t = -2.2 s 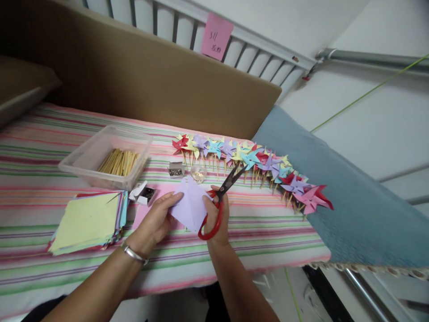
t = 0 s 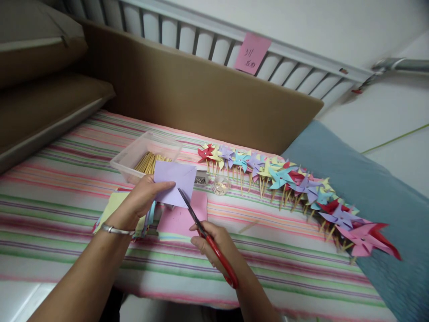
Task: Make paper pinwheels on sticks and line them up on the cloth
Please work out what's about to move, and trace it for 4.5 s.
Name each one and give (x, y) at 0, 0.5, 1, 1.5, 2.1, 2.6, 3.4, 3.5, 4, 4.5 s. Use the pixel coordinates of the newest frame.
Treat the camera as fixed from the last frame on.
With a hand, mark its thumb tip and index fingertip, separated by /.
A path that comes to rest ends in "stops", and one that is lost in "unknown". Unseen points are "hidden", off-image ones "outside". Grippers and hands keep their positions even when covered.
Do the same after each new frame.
purple pinwheel paper: (176, 183) (176, 183) (177, 184) (177, 184) (177, 179) (189, 187) (194, 192) (194, 192) (205, 202) (215, 199)
red-handled scissors: (203, 233) (203, 233) (203, 233) (203, 234) (237, 255) (232, 237) (239, 221) (236, 220) (256, 230) (256, 230)
left hand: (177, 184)/(176, 183) (178, 184)/(177, 182) (178, 184)/(177, 182) (179, 185)/(177, 183) (181, 183)/(178, 177) (190, 188)/(188, 183) (195, 193)/(196, 188) (195, 193)/(196, 188) (195, 197)/(207, 193) (195, 194)/(202, 183)
right hand: (191, 240)/(190, 232) (190, 240)/(189, 233) (190, 239)/(190, 234) (192, 240)/(190, 234) (223, 250)/(224, 240) (224, 224)/(228, 228) (238, 222)/(242, 222) (236, 222)/(242, 219) (215, 208)/(213, 188) (228, 213)/(218, 203)

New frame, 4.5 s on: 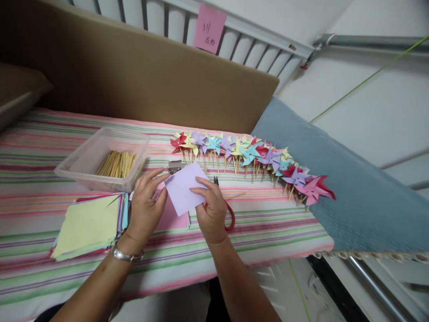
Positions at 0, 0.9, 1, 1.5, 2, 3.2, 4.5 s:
purple pinwheel paper: (187, 188) (188, 190) (186, 188) (174, 201) (176, 186) (162, 183) (177, 192)
left hand: (166, 187)/(171, 175) (192, 200)/(191, 181) (192, 199)/(192, 181) (173, 188)/(176, 186) (162, 181)/(170, 177) (163, 183)/(162, 179) (178, 192)/(178, 188)
right hand: (201, 198)/(189, 190) (191, 198)/(179, 185) (190, 198)/(180, 181) (187, 198)/(178, 184) (183, 192)/(182, 189) (172, 206)/(165, 203) (180, 196)/(179, 199)

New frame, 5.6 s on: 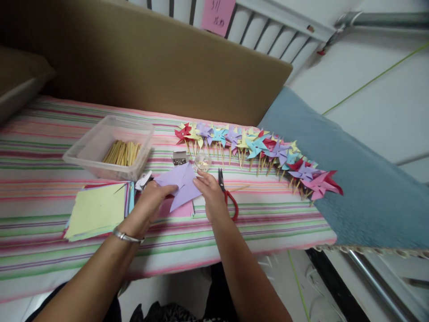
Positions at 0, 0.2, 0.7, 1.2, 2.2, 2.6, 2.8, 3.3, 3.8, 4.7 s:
purple pinwheel paper: (181, 185) (182, 190) (186, 189) (170, 181) (178, 186) (177, 187) (177, 187) (183, 198) (185, 202) (184, 187)
left hand: (182, 186)/(180, 179) (183, 191)/(182, 186) (185, 190)/(183, 189) (171, 180)/(167, 180) (180, 189)/(177, 189) (181, 190)/(178, 191) (182, 190)/(178, 192) (181, 200)/(182, 202) (185, 204)/(184, 204) (185, 185)/(184, 184)
right hand: (193, 180)/(196, 173) (188, 189)/(189, 177) (186, 188)/(190, 176) (189, 189)/(184, 179) (180, 191)/(181, 193) (181, 191)/(181, 193) (182, 191)/(182, 194) (184, 197)/(185, 177) (185, 203)/(180, 189) (187, 185)/(190, 175)

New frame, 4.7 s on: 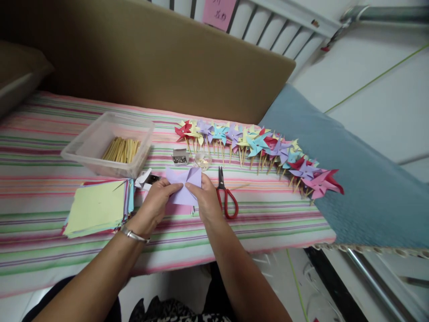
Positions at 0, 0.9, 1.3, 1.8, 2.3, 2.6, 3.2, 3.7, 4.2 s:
purple pinwheel paper: (184, 185) (173, 180) (177, 184) (177, 184) (177, 186) (178, 187) (185, 201) (188, 187) (179, 183)
left hand: (185, 183)/(183, 182) (176, 181)/(174, 178) (180, 185)/(179, 184) (181, 186)/(177, 188) (182, 188)/(180, 190) (183, 190)/(180, 190) (186, 203)/(188, 203) (191, 187)/(190, 184) (180, 181)/(179, 180)
right hand: (187, 183)/(190, 172) (180, 191)/(178, 191) (182, 188)/(182, 189) (183, 188)/(183, 190) (183, 189)/(183, 191) (184, 189)/(185, 185) (188, 201)/(180, 188) (191, 184)/(195, 173) (185, 185)/(190, 173)

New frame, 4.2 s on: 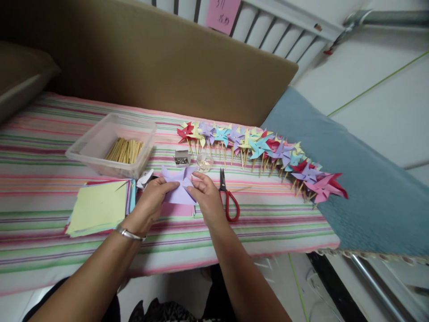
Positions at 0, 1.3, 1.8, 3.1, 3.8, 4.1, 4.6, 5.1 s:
purple pinwheel paper: (180, 184) (179, 184) (180, 187) (178, 183) (172, 180) (130, 157) (75, 146) (90, 150)
left hand: (182, 182)/(180, 181) (183, 186)/(182, 183) (185, 188)/(183, 188) (181, 184)/(181, 182) (173, 179)/(169, 177) (134, 160)/(127, 159) (82, 147)/(75, 150) (91, 150)/(93, 148)
right hand: (187, 186)/(191, 174) (185, 189)/(184, 191) (186, 189)/(186, 191) (187, 183)/(186, 182) (192, 183)/(191, 182) (201, 182)/(198, 182) (163, 182)/(161, 184) (154, 182)/(155, 182)

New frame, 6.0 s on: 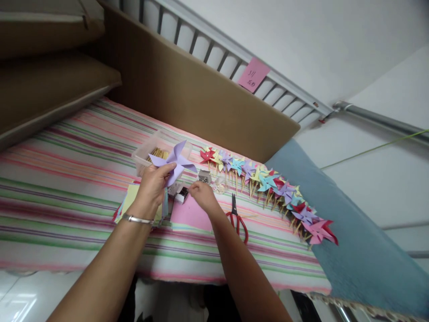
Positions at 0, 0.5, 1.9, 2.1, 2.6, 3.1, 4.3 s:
purple pinwheel paper: (174, 163) (198, 179) (201, 185) (201, 185) (200, 184) (201, 184) (203, 188)
small metal pin: (187, 189) (205, 216) (206, 211) (206, 213) (206, 213) (207, 211) (217, 200)
left hand: (180, 164)/(174, 162) (202, 179)/(195, 176) (205, 186)/(198, 184) (205, 186)/(198, 183) (205, 185)/(199, 182) (205, 185)/(199, 182) (207, 188)/(200, 187)
right hand: (192, 191)/(189, 192) (208, 216)/(205, 217) (212, 212)/(205, 212) (214, 211)/(206, 210) (209, 214)/(205, 214) (210, 213)/(205, 210) (220, 203)/(216, 203)

